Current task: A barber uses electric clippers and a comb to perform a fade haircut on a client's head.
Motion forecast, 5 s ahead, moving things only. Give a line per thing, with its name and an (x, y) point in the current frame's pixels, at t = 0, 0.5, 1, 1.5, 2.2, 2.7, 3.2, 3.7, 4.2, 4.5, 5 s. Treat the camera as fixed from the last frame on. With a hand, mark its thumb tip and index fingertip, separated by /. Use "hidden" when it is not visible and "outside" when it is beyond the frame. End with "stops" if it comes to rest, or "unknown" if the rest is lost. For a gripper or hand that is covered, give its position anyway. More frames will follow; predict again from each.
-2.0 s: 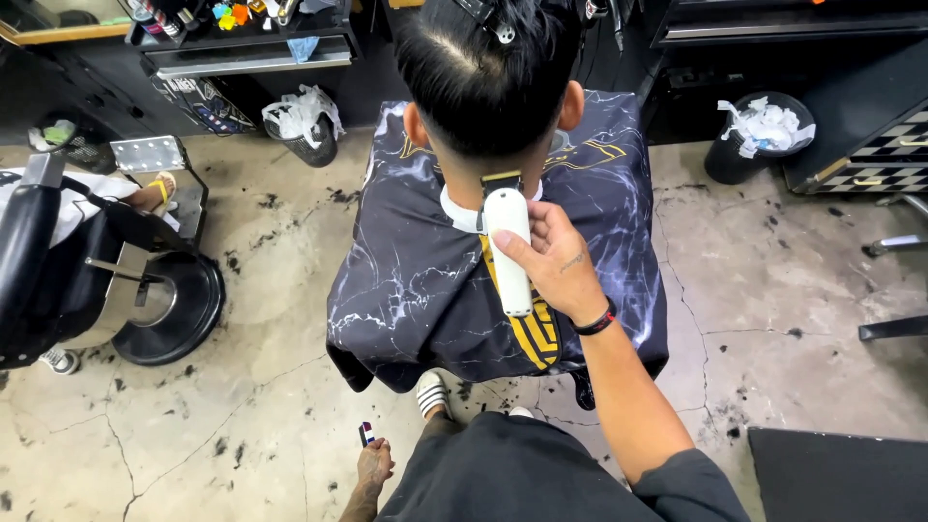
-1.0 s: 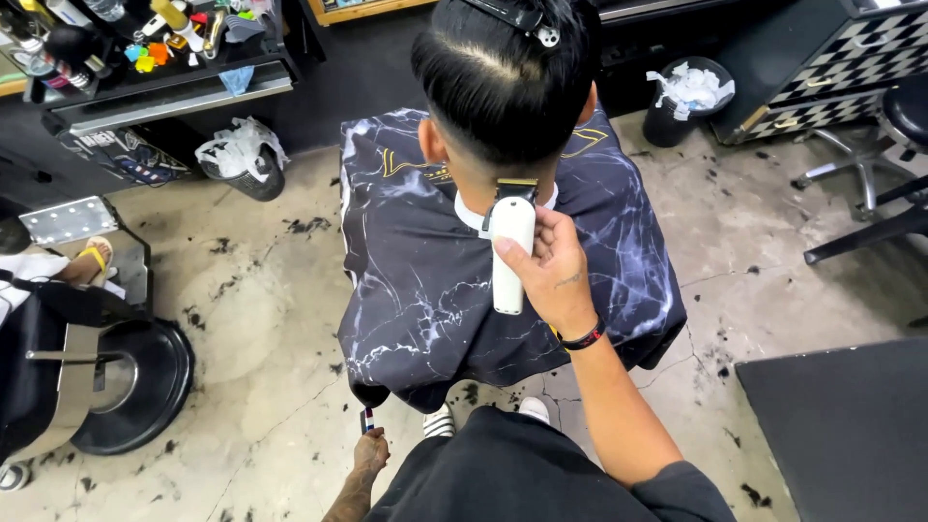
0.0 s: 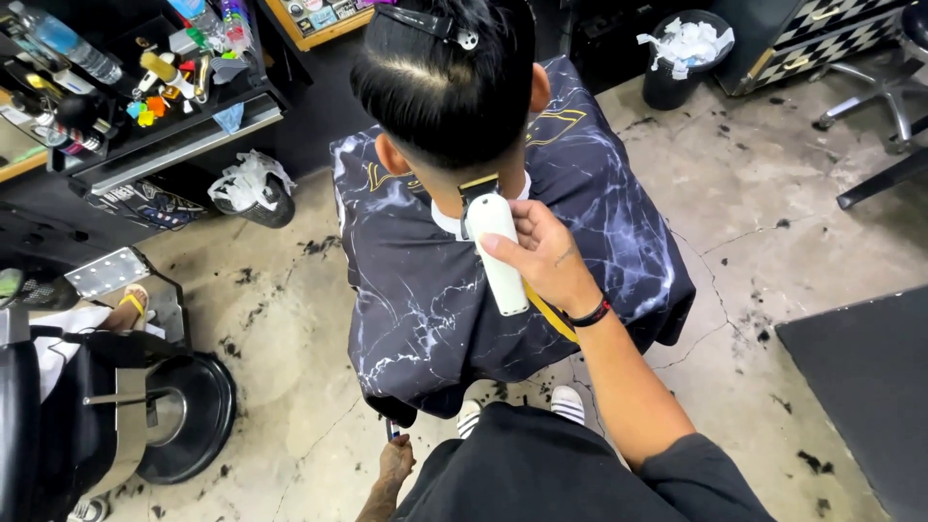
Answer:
white electric hair clipper: (496, 246) (502, 260) (500, 246) (516, 238) (529, 242) (530, 227) (532, 220) (614, 311) (546, 323) (486, 251) (464, 238)
small striped fade brush: (392, 429) (404, 439) (422, 469) (425, 471) (410, 467) (385, 455) (320, 334) (515, 204) (480, 197) (366, 228) (317, 373)
left hand: (405, 434)/(410, 429) (416, 447)/(421, 440) (434, 476)/(437, 467) (440, 478)/(441, 468) (426, 485)/(431, 460) (406, 450)/(404, 443) (350, 341)/(347, 334) (510, 226)/(499, 242) (457, 223)/(451, 227) (357, 248)/(375, 261) (318, 364)/(330, 371)
right hand: (487, 244)/(497, 210) (493, 255)/(486, 227) (494, 242)/(482, 214) (511, 233)/(492, 208) (521, 235)/(504, 216) (525, 219)/(501, 199) (526, 214)/(504, 190) (623, 308)/(599, 277) (542, 318)/(548, 285) (472, 247)/(510, 214) (449, 233)/(491, 205)

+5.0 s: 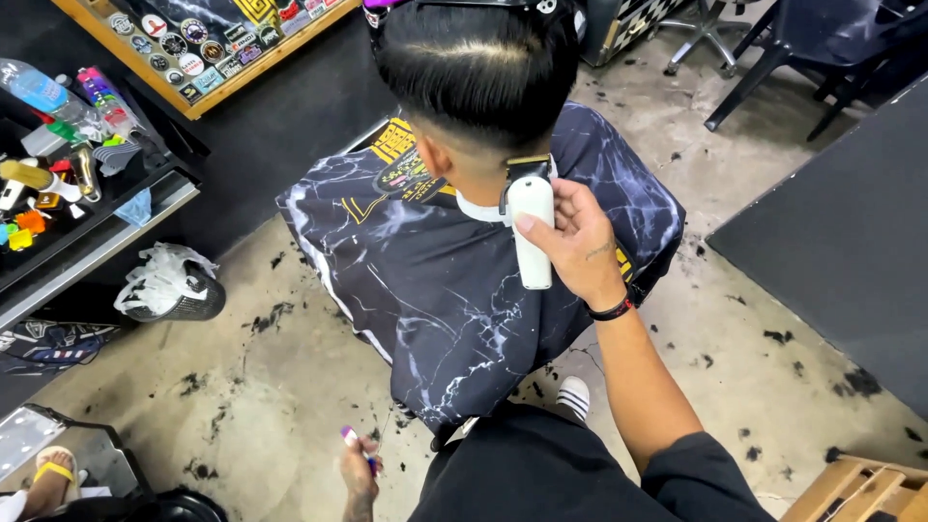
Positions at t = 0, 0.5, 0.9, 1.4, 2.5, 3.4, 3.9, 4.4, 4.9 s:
white electric hair clipper: (532, 225) (532, 231) (521, 227) (520, 256) (558, 297) (538, 237) (551, 232) (559, 222) (573, 216)
small striped fade brush: (355, 442) (389, 437) (390, 443) (371, 420) (491, 196) (329, 390) (377, 445) (438, 468) (455, 446)
left hand: (353, 432)/(368, 433) (390, 434)/(405, 447) (393, 440)/(406, 456) (374, 418)/(390, 425) (484, 217)/(456, 231) (332, 404)/(357, 401) (377, 450)/(395, 441) (437, 467)/(455, 465) (449, 438)/(468, 437)
right hand: (522, 223)/(545, 186) (518, 227)/(543, 191) (508, 228)/(536, 188) (513, 248)/(520, 213) (546, 291)/(528, 265) (533, 226)/(513, 209) (546, 222)/(523, 206) (560, 211)/(526, 194) (571, 208)/(538, 194)

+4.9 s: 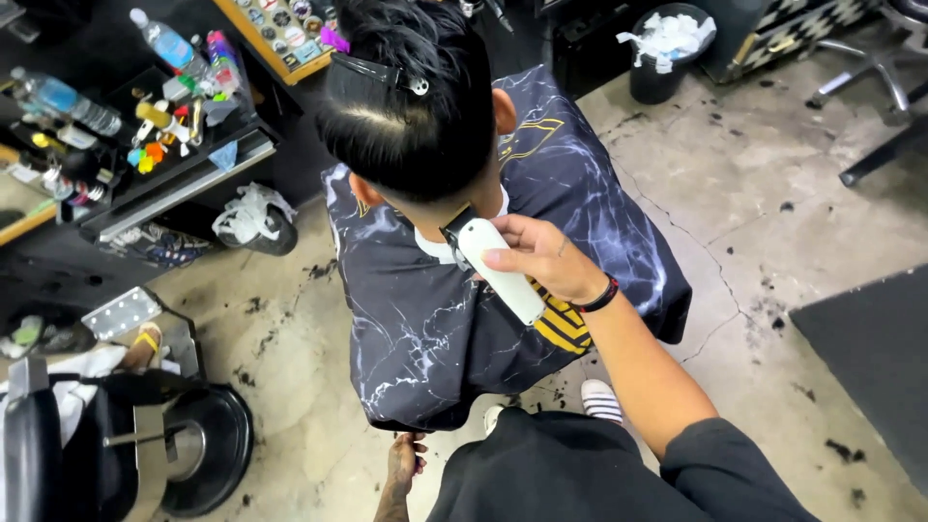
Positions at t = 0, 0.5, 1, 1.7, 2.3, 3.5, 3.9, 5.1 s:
white electric hair clipper: (496, 267) (508, 260) (503, 253) (499, 251) (518, 247) (537, 225) (541, 209) (455, 282)
small striped fade brush: (410, 436) (466, 479) (498, 515) (491, 497) (497, 497) (494, 493) (491, 496) hidden
left hand: (407, 427)/(426, 433) (461, 473)/(484, 476) (497, 512)/(519, 512) (486, 490)/(510, 496) stops
right hand: (487, 260)/(472, 236) (500, 257)/(484, 233) (496, 250)/(474, 224) (493, 251)/(473, 223) (512, 243)/(487, 225) (531, 214)/(500, 209) (534, 198)/(507, 189) (442, 275)/(467, 252)

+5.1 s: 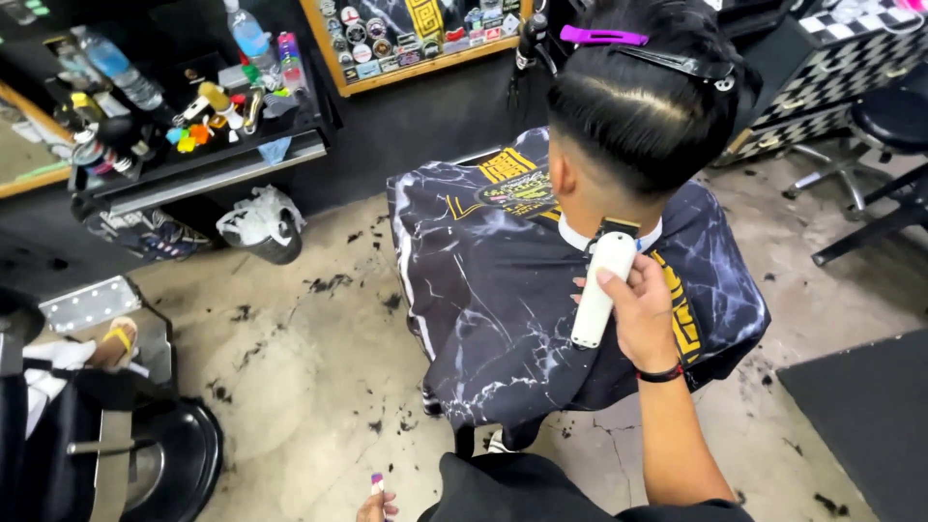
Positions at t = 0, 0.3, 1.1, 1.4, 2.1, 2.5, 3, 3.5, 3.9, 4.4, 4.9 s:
white electric hair clipper: (603, 283) (605, 280) (495, 360) (529, 340) (579, 262) (574, 249) (565, 248) (561, 233) (557, 241) (559, 243) (525, 314)
small striped fade brush: hidden (361, 408) (568, 223) (574, 176) outside outside outside outside outside outside (592, 119)
right hand: (598, 273)/(614, 256) (603, 269)/(620, 250) (502, 351)/(525, 338) (524, 327)/(566, 319) (572, 244)/(613, 236) (565, 232)/(609, 229) (558, 224)/(599, 223) (551, 212)/(603, 218) (551, 213)/(599, 222) (554, 212)/(601, 219) (524, 291)/(563, 291)

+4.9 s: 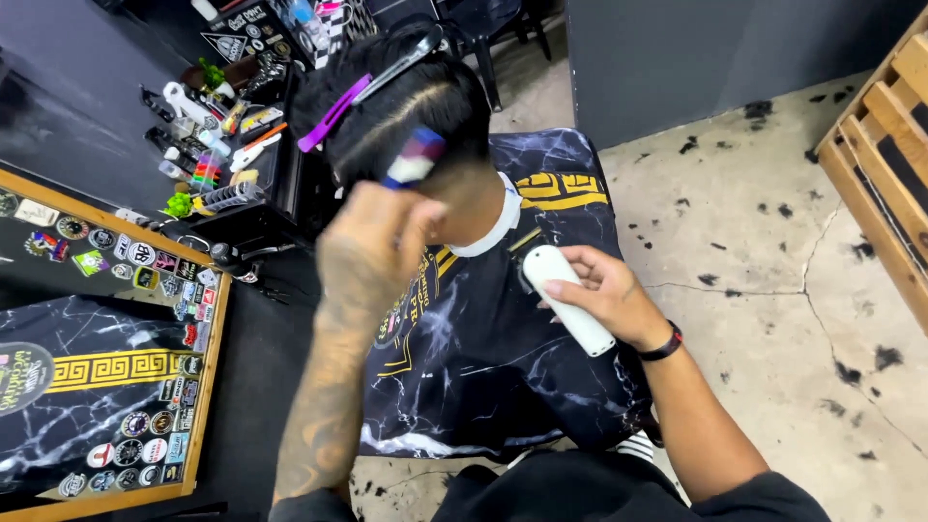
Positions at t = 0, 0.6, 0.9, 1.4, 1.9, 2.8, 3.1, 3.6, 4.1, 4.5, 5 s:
white electric hair clipper: (564, 296) (549, 251) (526, 223) (524, 226) (521, 231) (525, 253) (506, 244) (499, 235) (503, 232) (549, 283) (581, 278)
small striped fade brush: (410, 165) (477, 249) (420, 302) (447, 363) (451, 363) (453, 369) (453, 373) (459, 374) (464, 373) (472, 219) (487, 271)
left hand: (435, 201)/(420, 199) (480, 277)/(475, 292) (421, 332)/(420, 340) (436, 363)/(442, 385) (438, 372)/(444, 389) (442, 379)/(447, 396) (442, 382)/(449, 398) (448, 381)/(455, 398) (450, 382)/(458, 398) (457, 247)/(444, 250) (474, 276)/(460, 274)
right hand: (544, 289)/(545, 255) (533, 245)/(540, 211) (509, 218)/(509, 192) (503, 220)/(506, 196) (497, 225)/(507, 194) (494, 245)/(503, 228) (485, 237)/(496, 211) (480, 234)/(494, 202) (482, 231)/(495, 204) (535, 267)/(539, 248) (563, 268)/(572, 245)

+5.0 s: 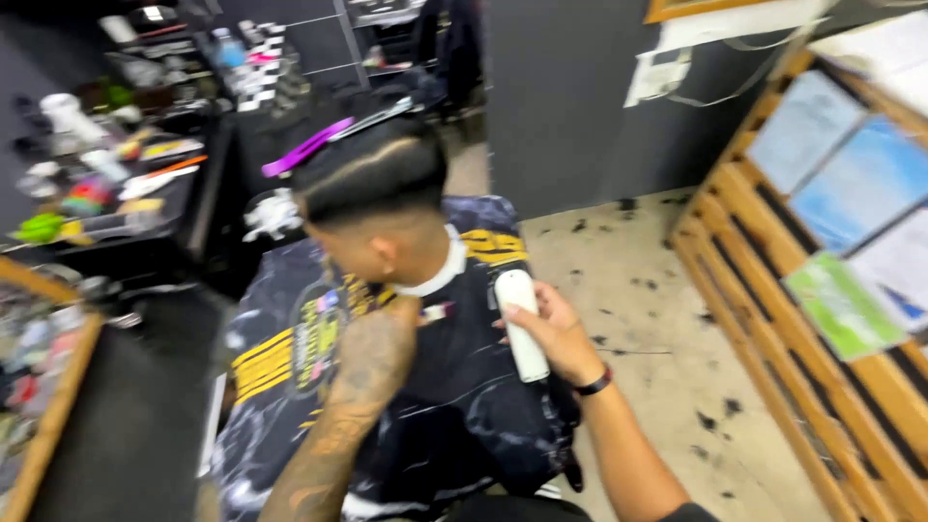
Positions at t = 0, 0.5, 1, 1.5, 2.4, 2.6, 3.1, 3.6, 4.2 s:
white electric hair clipper: (521, 320) (461, 280) (463, 279) (467, 279) (448, 278) (459, 300) (449, 288) stops
small striped fade brush: (434, 313) (407, 301) (404, 304) (409, 306) (413, 307) stops
left hand: (421, 318)/(407, 316) (390, 316)/(374, 313) (395, 317)/(376, 309) (400, 319)/(378, 311) (404, 316)/(384, 305) (404, 314)/(386, 302) (408, 314)/(393, 298) (408, 315)/(397, 295) (406, 317)/(389, 301)
right hand: (506, 310)/(511, 291) (441, 276)/(455, 246) (442, 271)/(457, 241) (443, 270)/(456, 239) (423, 279)/(445, 236) (427, 307)/(438, 275) (428, 287)/(452, 249) (419, 285)/(446, 247) (415, 289)/(446, 247)

